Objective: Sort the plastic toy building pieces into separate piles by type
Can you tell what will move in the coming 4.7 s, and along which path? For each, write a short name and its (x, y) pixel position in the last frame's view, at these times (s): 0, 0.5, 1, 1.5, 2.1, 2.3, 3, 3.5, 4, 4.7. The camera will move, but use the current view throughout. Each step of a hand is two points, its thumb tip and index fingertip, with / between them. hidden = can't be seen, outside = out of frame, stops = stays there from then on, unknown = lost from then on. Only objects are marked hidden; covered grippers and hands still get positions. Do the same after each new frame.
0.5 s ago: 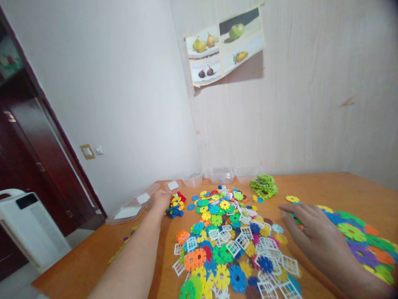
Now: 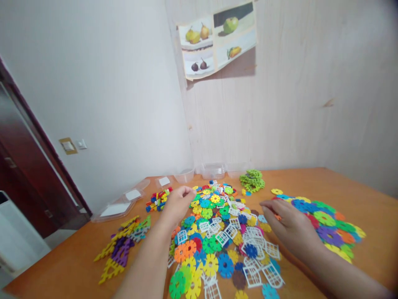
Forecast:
orange flower disc: (185, 251) (185, 251) (185, 251) (185, 251) (185, 251) (185, 251) (185, 251) (185, 251) (182, 253) (213, 217)
left hand: (196, 192)/(196, 197) (215, 225)/(220, 220) (221, 224)/(225, 222) (221, 225)/(224, 224) (222, 223)/(224, 225) (222, 223)/(223, 225) (204, 216)/(205, 217) (189, 209)/(188, 214) (187, 213)/(187, 221) (191, 213)/(192, 217)
right hand: (264, 210)/(261, 209) (258, 220)/(253, 215) (263, 227)/(254, 223) (258, 233)/(257, 240) (261, 215)/(258, 222) (272, 218)/(268, 222) (250, 227)/(246, 228) outside/(206, 267) outside/(172, 264) (223, 222)/(221, 223)

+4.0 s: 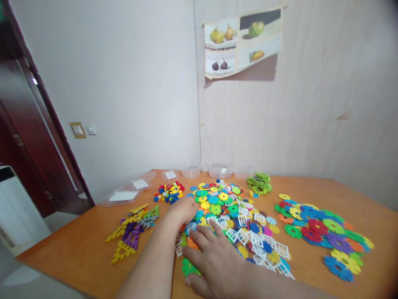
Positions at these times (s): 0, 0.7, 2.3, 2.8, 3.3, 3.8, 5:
orange flower disc: (193, 242) (221, 213) hidden (230, 213) (266, 204) hidden (303, 211)
right hand: (185, 285)/(183, 251) (234, 218)/(231, 219) (276, 203)/(272, 201) (254, 218)/(248, 205) (266, 210)/(262, 201) (289, 203)/(292, 194) (257, 218)/(250, 213)

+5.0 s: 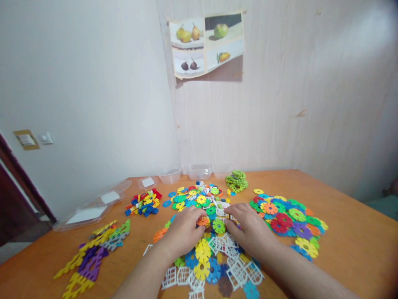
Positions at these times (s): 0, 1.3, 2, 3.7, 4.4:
second orange flower disc: (203, 222) (218, 226) (266, 204) (265, 219) hidden
yellow flower disc: (203, 250) (203, 250) (220, 241) (274, 201) (266, 207)
left hand: (203, 227)/(208, 222) (217, 215)/(213, 202) (220, 252)/(220, 239) (175, 199)/(176, 201) (180, 205)/(178, 204)
right hand: (230, 220)/(224, 215) (218, 231)/(213, 215) (267, 205)/(270, 203) (272, 199)/(271, 195) (215, 201)/(214, 200)

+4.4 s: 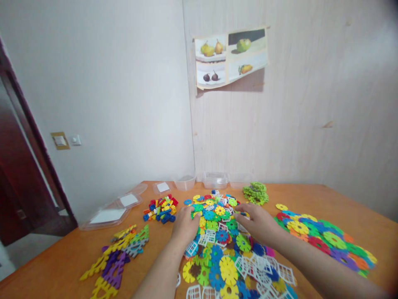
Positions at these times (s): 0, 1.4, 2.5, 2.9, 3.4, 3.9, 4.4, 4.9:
small white lattice piece: hidden hidden hidden (201, 210) (217, 196) stops
left hand: (198, 214)/(195, 212) (188, 209)/(192, 209) (198, 211)/(197, 210) (199, 208)/(202, 214) (201, 210)/(201, 220) (199, 207)/(202, 214) (203, 209)/(204, 220) (206, 211)/(208, 217)
right hand: (237, 214)/(235, 212) (195, 217)/(197, 220) (205, 206)/(208, 205) (206, 214)/(208, 218) (220, 192)/(224, 195) (217, 206)/(221, 208) (219, 198)/(222, 204) (232, 200)/(237, 206)

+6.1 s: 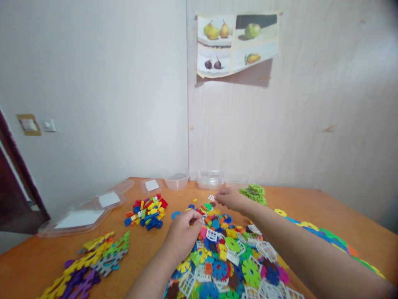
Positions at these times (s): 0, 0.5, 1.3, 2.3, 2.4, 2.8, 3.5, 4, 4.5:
left hand: (201, 221)/(203, 223) (190, 217)/(189, 213) (190, 209)/(192, 219) (183, 208)/(187, 212) (184, 207)/(189, 214) (193, 206)/(199, 215) (189, 203)/(193, 208) (189, 219)/(190, 218) (202, 229)/(204, 229)
right hand: (216, 199)/(216, 206) (201, 204)/(207, 205) (204, 216)/(208, 223) (185, 219)/(189, 220) (186, 219)/(191, 222) (208, 224)/(206, 227) (280, 245)/(279, 254) (275, 241)/(278, 256) (274, 243)/(274, 255)

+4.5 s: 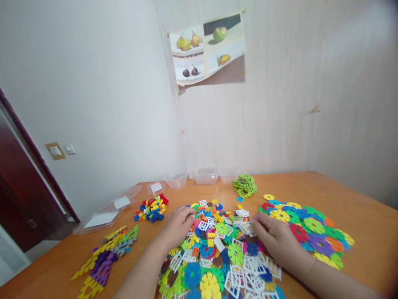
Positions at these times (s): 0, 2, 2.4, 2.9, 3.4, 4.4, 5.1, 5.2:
white window piece: (203, 225) (203, 225) (203, 225) (203, 225) (204, 225) (196, 194) (204, 191) (204, 191)
left hand: (193, 217)/(196, 218) (174, 201)/(175, 199) (186, 210)/(188, 210) (190, 213)/(193, 209) (201, 224)/(208, 221) (197, 193)/(195, 195) (203, 206)/(201, 204) (203, 206)/(202, 205)

